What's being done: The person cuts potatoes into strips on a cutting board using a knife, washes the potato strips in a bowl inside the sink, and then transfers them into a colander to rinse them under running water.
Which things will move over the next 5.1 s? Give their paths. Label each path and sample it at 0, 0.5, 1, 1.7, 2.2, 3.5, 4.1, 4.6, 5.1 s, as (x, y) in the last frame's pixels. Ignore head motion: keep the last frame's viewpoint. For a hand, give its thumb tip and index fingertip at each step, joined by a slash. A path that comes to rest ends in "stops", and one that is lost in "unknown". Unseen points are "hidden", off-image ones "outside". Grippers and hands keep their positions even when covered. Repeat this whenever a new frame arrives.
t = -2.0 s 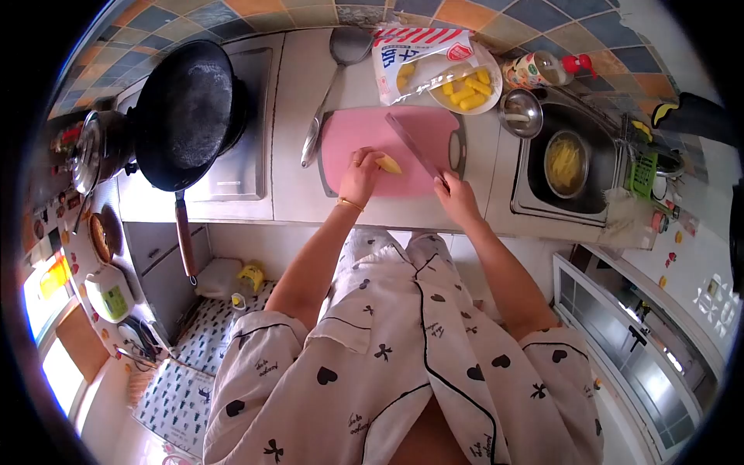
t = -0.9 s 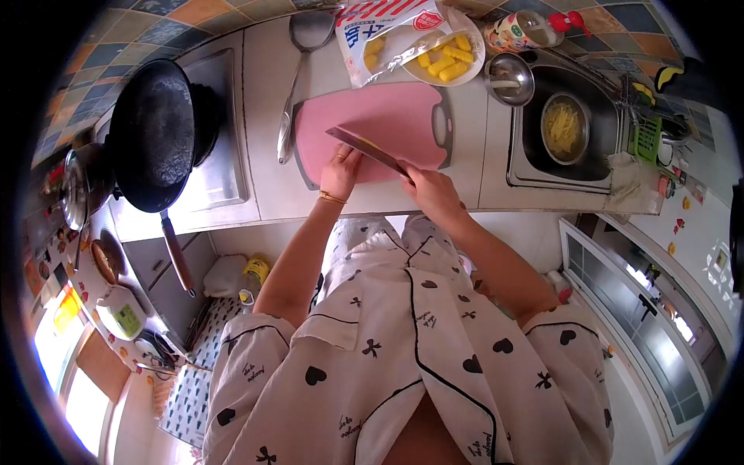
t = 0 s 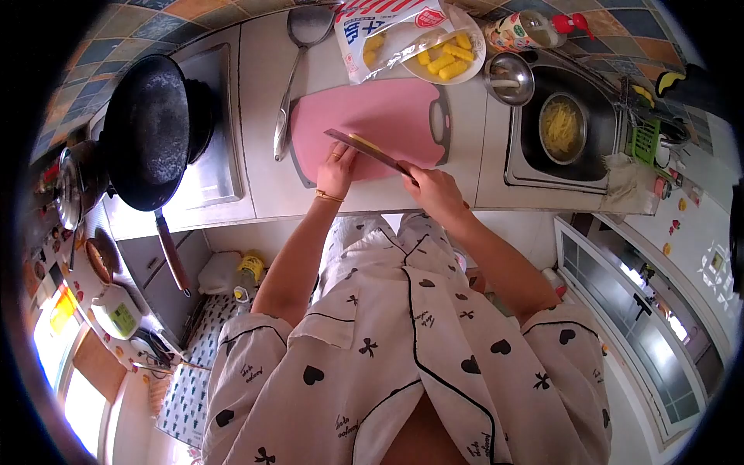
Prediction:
cleaver with wooden handle: (370, 151) (368, 139) (370, 152) (360, 139) (363, 143) (375, 141) (414, 132) (395, 123) (401, 119)
peeled potato piece: (360, 145) (363, 144) (362, 147) (360, 144) (360, 146) hidden (339, 161) (359, 147) (342, 153)
left hand: (355, 155)/(358, 142) (354, 156)/(360, 146) (354, 156)/(356, 147) (351, 158)/(357, 148) (348, 171)/(358, 157) (327, 152)/(332, 139) (320, 145)/(345, 135) (354, 150)/(359, 137) (345, 152)/(346, 134)
right hand: (407, 179)/(406, 165) (397, 166)/(404, 167) (407, 177)/(406, 167) (388, 159)/(398, 163) (398, 167)/(397, 160) (397, 171)/(408, 184) (424, 160)/(437, 177) (424, 164)/(436, 142) (427, 158)/(439, 141)

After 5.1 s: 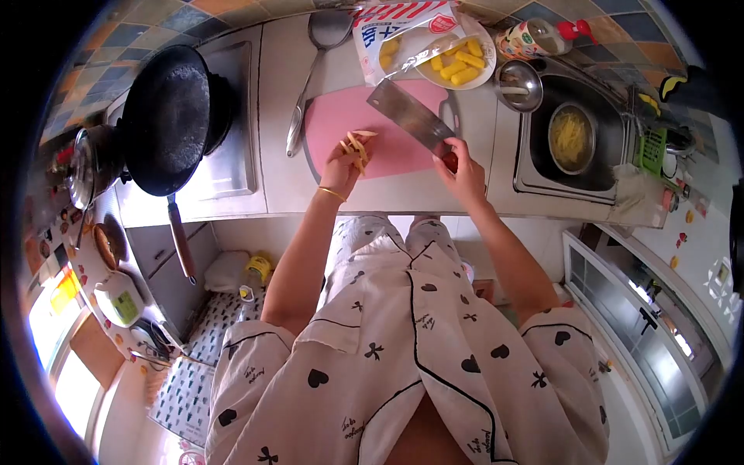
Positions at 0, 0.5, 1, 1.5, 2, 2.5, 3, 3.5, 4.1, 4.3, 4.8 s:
cleaver with wooden handle: (414, 121) (418, 126) (419, 128) (419, 131) (423, 134) (417, 143) (435, 141) (420, 148) (416, 147) (413, 146) (418, 129)
peeled potato piece: (356, 151) (361, 151) (361, 150) (367, 144) (372, 148) (368, 161) (408, 143) stops
left hand: (358, 150)/(361, 134) (355, 152)/(364, 129) (352, 153)/(362, 132) (346, 151)/(342, 136) (370, 157)/(372, 147) (364, 166)/(362, 155) (397, 151)/(406, 141) (391, 154)/(402, 142) (390, 158)/(403, 143) (389, 158)/(403, 143) (360, 146)/(359, 138)
right hand: (438, 160)/(450, 143) (440, 168)/(453, 153) (440, 172)/(451, 157) (443, 177)/(453, 161) (447, 180)/(456, 165) (444, 188)/(451, 172) (457, 184)/(456, 174) (446, 175)/(451, 172) (443, 177)/(448, 173) (440, 173)/(446, 171) (442, 159)/(445, 163)

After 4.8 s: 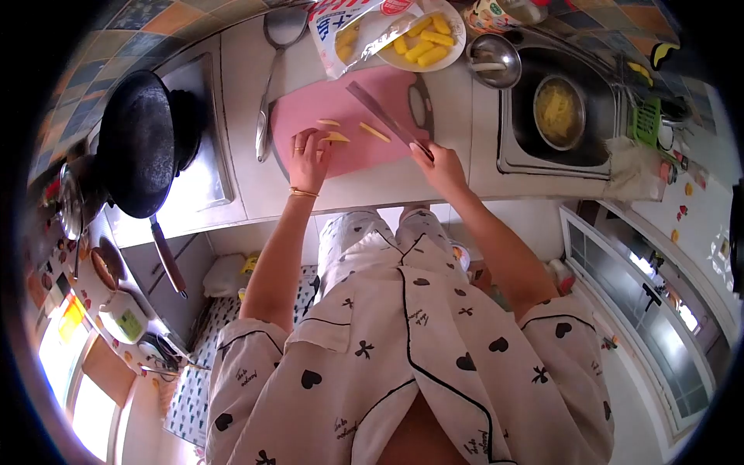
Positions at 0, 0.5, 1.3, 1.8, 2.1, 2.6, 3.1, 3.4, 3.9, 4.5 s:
cleaver with wooden handle: (387, 119) (398, 124) (382, 165) (374, 156) (376, 148) (392, 116) (389, 104) stops
peeled potato piece: (374, 133) (374, 133) (374, 133) (374, 133) (374, 133) (374, 133) (374, 133) (374, 133) (380, 132) (522, 138)
left hand: (326, 143)/(325, 135) (349, 160)/(359, 152) (354, 165)/(360, 157) (355, 164)/(360, 156) (352, 161)/(356, 152) (318, 163)/(316, 154) (346, 154)/(343, 141) (339, 154)/(337, 142) (349, 150)/(344, 143) (513, 148)/(518, 133)
right hand: (413, 148)/(418, 152) (423, 159)/(426, 160) (405, 186)/(410, 183) (401, 180)/(405, 179) (413, 176)/(416, 165) (422, 147)/(430, 119) (421, 130)/(425, 106) (386, 139)/(391, 122) (381, 139)/(384, 136) (523, 142)/(516, 130)

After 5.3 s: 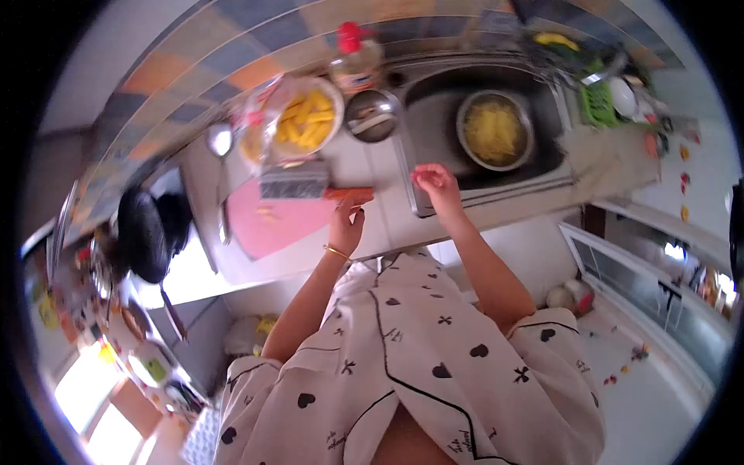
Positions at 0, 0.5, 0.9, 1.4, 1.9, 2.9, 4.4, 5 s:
cleaver with wooden handle: (302, 183) (302, 184) (307, 187) (344, 235) (412, 340) (428, 373) (285, 204) (288, 203)
left hand: (357, 216)/(365, 199) (264, 225)/(253, 208) (274, 221)/(269, 214) (262, 217)/(263, 217) (427, 339)/(431, 338) (461, 366)/(463, 367) (259, 224)/(253, 214) (331, 210)/(324, 192)
right hand: (418, 178)/(418, 169) (326, 195)/(321, 187) (332, 203)/(330, 193) (362, 266)/(368, 261) (410, 365)/(419, 367) (417, 389)/(422, 393) (309, 210)/(308, 204) (394, 216)/(391, 201)

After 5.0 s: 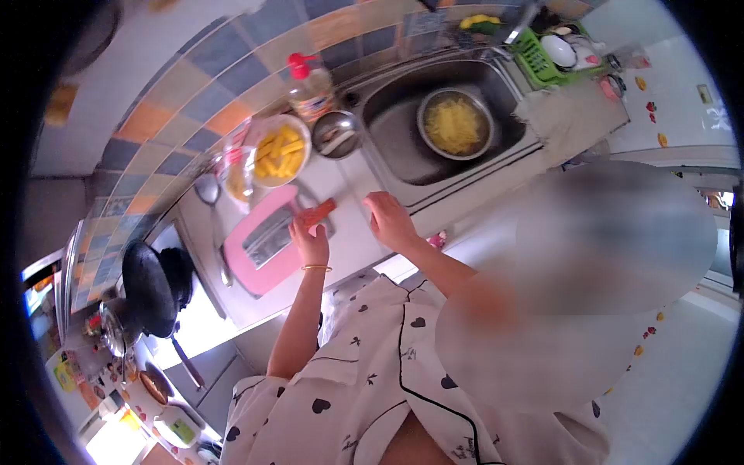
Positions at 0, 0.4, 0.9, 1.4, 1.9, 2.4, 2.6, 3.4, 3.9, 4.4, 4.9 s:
left hand: (317, 228)/(307, 212) (443, 189)/(441, 173) (444, 150)/(439, 140) (449, 132)/(436, 133) (447, 116)/(427, 126) (458, 127)/(451, 106) (447, 136)/(432, 121) (446, 119)/(443, 118) (444, 133)/(424, 129) (429, 128)/(440, 125) (452, 134)/(446, 124)
right hand: (375, 217)/(368, 202) (493, 173)/(497, 157) (490, 134)/(490, 123) (474, 114)/(471, 107) (454, 126)/(448, 114) (476, 110)/(461, 101) (483, 116)/(468, 101) (464, 119)/(456, 110) (464, 107)/(456, 99) (445, 128)/(440, 116) (481, 118)/(471, 109)

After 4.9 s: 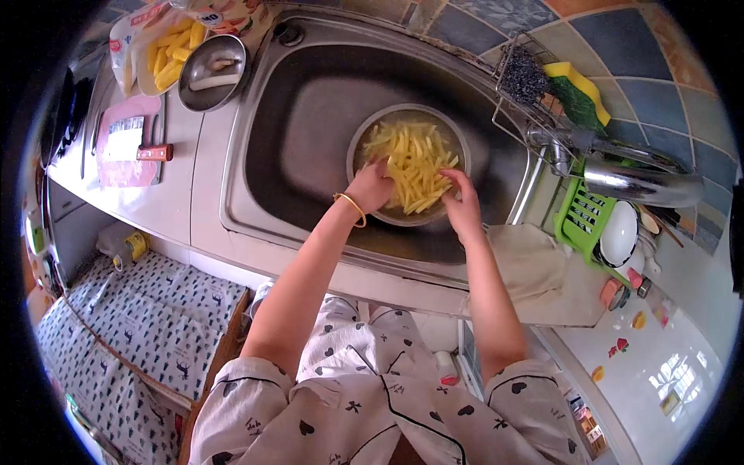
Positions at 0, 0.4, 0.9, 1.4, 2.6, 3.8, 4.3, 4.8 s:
left hand: (387, 176)/(394, 158) (395, 135)/(381, 139) (403, 181)/(409, 146) (356, 127)/(355, 120) (385, 177)/(387, 163) (417, 285)/(417, 246) (289, 342)/(295, 328) (161, 379)/(154, 367)
right hand: (441, 195)/(442, 172) (414, 150)/(426, 151) (426, 185)/(426, 158) (416, 112)/(418, 95) (421, 187)/(417, 159) (478, 262)/(475, 219) (294, 304)/(334, 328) (140, 356)/(155, 364)

